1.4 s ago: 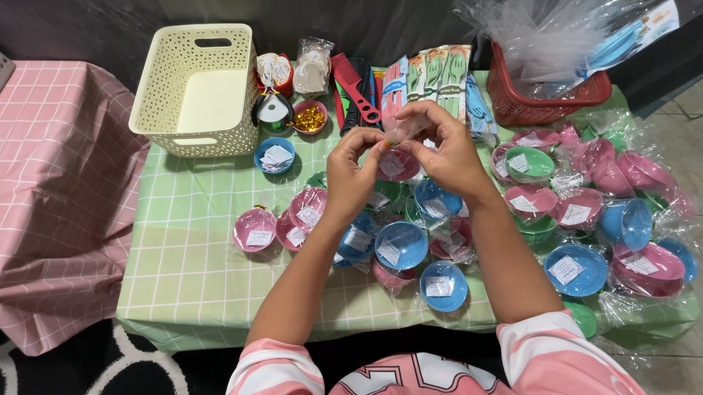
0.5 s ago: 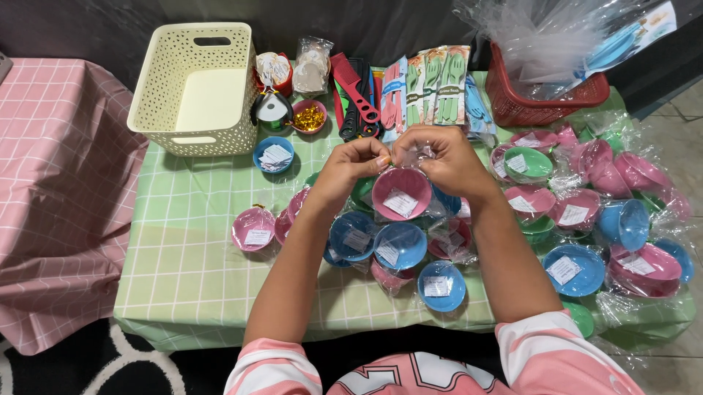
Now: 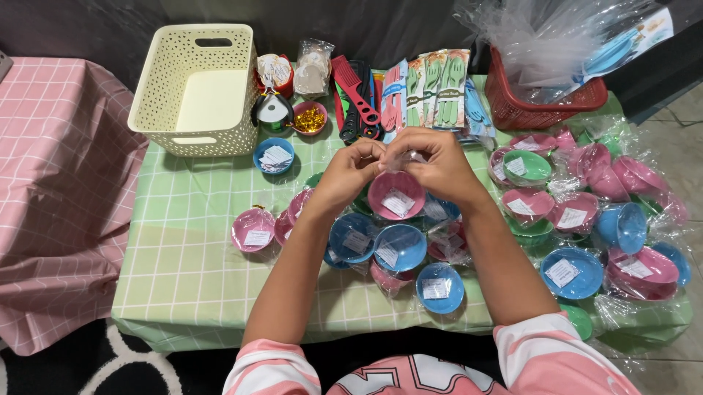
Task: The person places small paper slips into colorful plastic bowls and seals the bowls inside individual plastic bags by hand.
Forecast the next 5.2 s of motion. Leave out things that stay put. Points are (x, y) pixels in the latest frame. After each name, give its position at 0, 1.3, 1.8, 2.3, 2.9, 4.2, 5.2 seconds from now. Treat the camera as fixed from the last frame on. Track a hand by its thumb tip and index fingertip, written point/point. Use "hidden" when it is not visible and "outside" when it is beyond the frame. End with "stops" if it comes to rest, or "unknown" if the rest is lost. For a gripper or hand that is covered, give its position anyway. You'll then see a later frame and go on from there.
pink bowl in clear bag: (397, 194) (397, 179) (395, 175) (400, 186) (396, 184) (404, 182) (336, 289)
left hand: (389, 164)/(388, 163) (405, 158)/(399, 157) (404, 165)/(403, 166) (407, 162)/(403, 166) (394, 153)/(387, 161) (397, 151)/(384, 128) (324, 271)/(315, 243)
right hand: (382, 162)/(384, 164) (406, 129)/(403, 125) (391, 142)/(393, 140) (407, 143)/(411, 105) (407, 142)/(409, 106) (395, 147)/(394, 148) (511, 188)/(526, 170)

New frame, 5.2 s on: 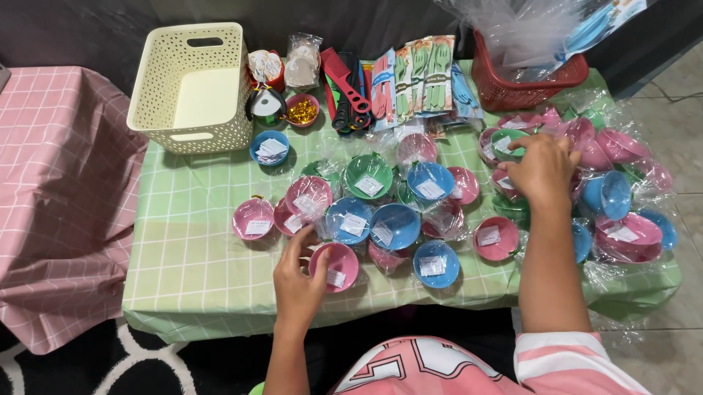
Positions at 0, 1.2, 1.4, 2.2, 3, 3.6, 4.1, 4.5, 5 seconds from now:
green bowl in clear bag: (510, 145) (380, 164) (372, 155) (394, 144) (388, 140) (390, 150) (379, 144) stops
left hand: (322, 251)/(312, 226) (389, 151)/(378, 116) (383, 133)/(381, 120) (397, 114)/(397, 108) (403, 119)/(398, 118) (388, 125)/(385, 130) (381, 125)/(376, 133) (380, 125)/(374, 132) (392, 140)/(388, 142)
right hand: (499, 165)/(512, 147) (415, 154)/(401, 172) (416, 142)/(400, 157) (401, 88)/(400, 94) (394, 91)/(392, 91) (396, 103)/(401, 72) (384, 112)/(383, 73) (377, 117)/(378, 83) (368, 113)/(375, 118)

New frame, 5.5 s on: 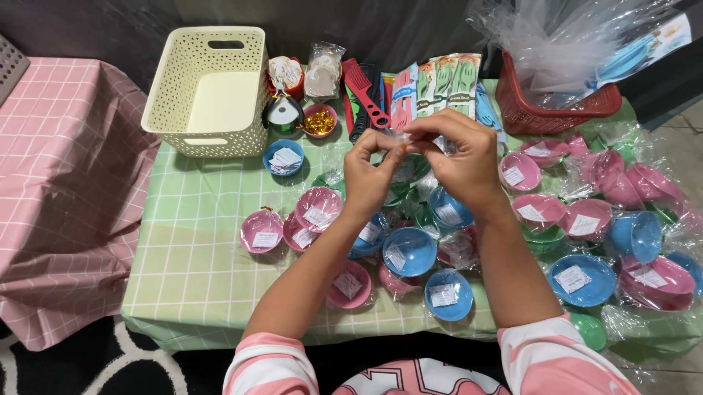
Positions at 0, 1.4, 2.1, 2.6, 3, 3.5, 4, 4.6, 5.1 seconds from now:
green bowl in clear bag: (406, 167) (297, 275) stops
green bowl in clear bag: (588, 330) (588, 330) (575, 308) (580, 305) (586, 300) (604, 285) (496, 214) (414, 190) (419, 211)
blue bowl in clear bag: (581, 279) (581, 279) (568, 268) (565, 261) (559, 259) (556, 268) stops
left hand: (407, 146)/(400, 153) (288, 254)/(283, 274) (280, 273)/(284, 271) (302, 282)/(299, 266) (383, 322)/(381, 318) (389, 301)/(379, 301) (409, 242)/(402, 224) (423, 172)/(420, 161) (431, 188)/(424, 188)
right hand: (403, 142)/(404, 131) (547, 357)/(580, 325) (555, 316)/(566, 288) (578, 300)/(577, 281) (586, 313)/(582, 277) (614, 273)/(606, 246) (500, 190)/(498, 181) (437, 157)/(438, 151) (439, 158)/(436, 164)

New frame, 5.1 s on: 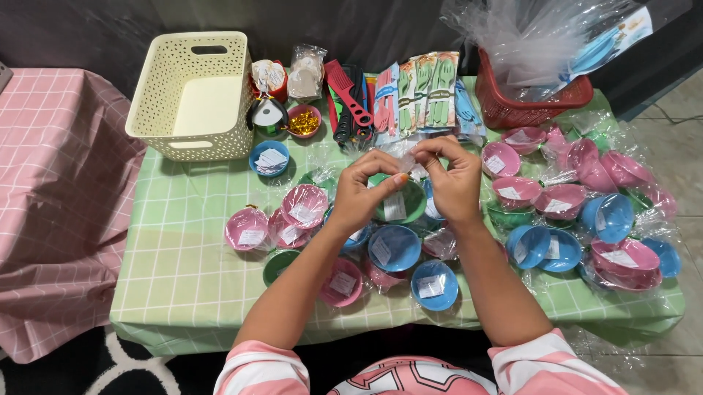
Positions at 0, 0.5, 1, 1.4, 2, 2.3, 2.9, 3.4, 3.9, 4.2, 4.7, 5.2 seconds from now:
green bowl in clear bag: (397, 199) (390, 191) (395, 189) (397, 199) (399, 199) (394, 192) (388, 192) (391, 195) (366, 178) (347, 191) (358, 221) (358, 224)
left hand: (407, 177)/(402, 177) (392, 165)/(389, 167) (383, 161)/(391, 159) (381, 157)/(379, 160) (370, 152)/(368, 156) (401, 171)/(389, 153) (389, 163)/(385, 170) (398, 170)/(392, 174) (359, 150)/(357, 154) (346, 159)/(345, 161) (375, 198)/(369, 177) (384, 198)/(371, 166)
right hand: (414, 147)/(411, 153) (413, 149)/(413, 151) (390, 166)/(393, 154) (389, 171)/(391, 166) (389, 167)/(395, 171) (400, 156)/(400, 161) (407, 154)/(405, 157) (408, 145)/(408, 148) (470, 128)/(451, 122) (613, 162)/(607, 152) (527, 267)/(547, 224) (534, 246)/(549, 216)

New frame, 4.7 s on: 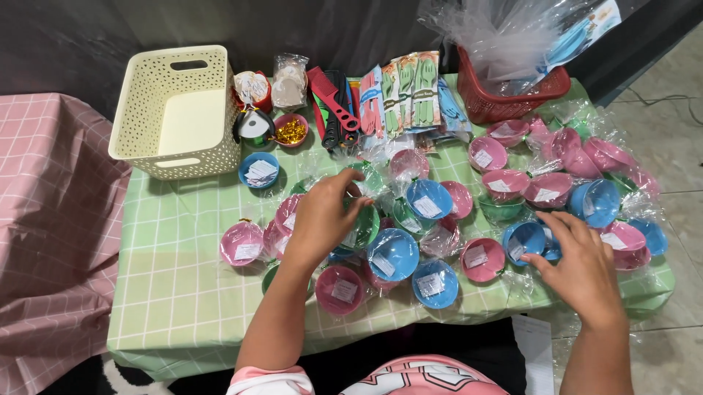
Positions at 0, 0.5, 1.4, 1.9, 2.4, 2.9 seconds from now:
blue bowl in clear bag: (525, 242) (525, 235) (411, 164) (421, 137) (401, 158) (402, 164)
left hand: (370, 201)/(362, 181) (379, 201)/(364, 169) (408, 161)/(392, 123) (403, 140)/(378, 132) (411, 141)/(403, 126) (398, 135)/(395, 137)
right hand: (524, 256)/(540, 213) (529, 235)/(541, 204) (401, 152)/(402, 119) (442, 94)/(449, 79) (407, 123)/(411, 113) (405, 127)/(413, 97)

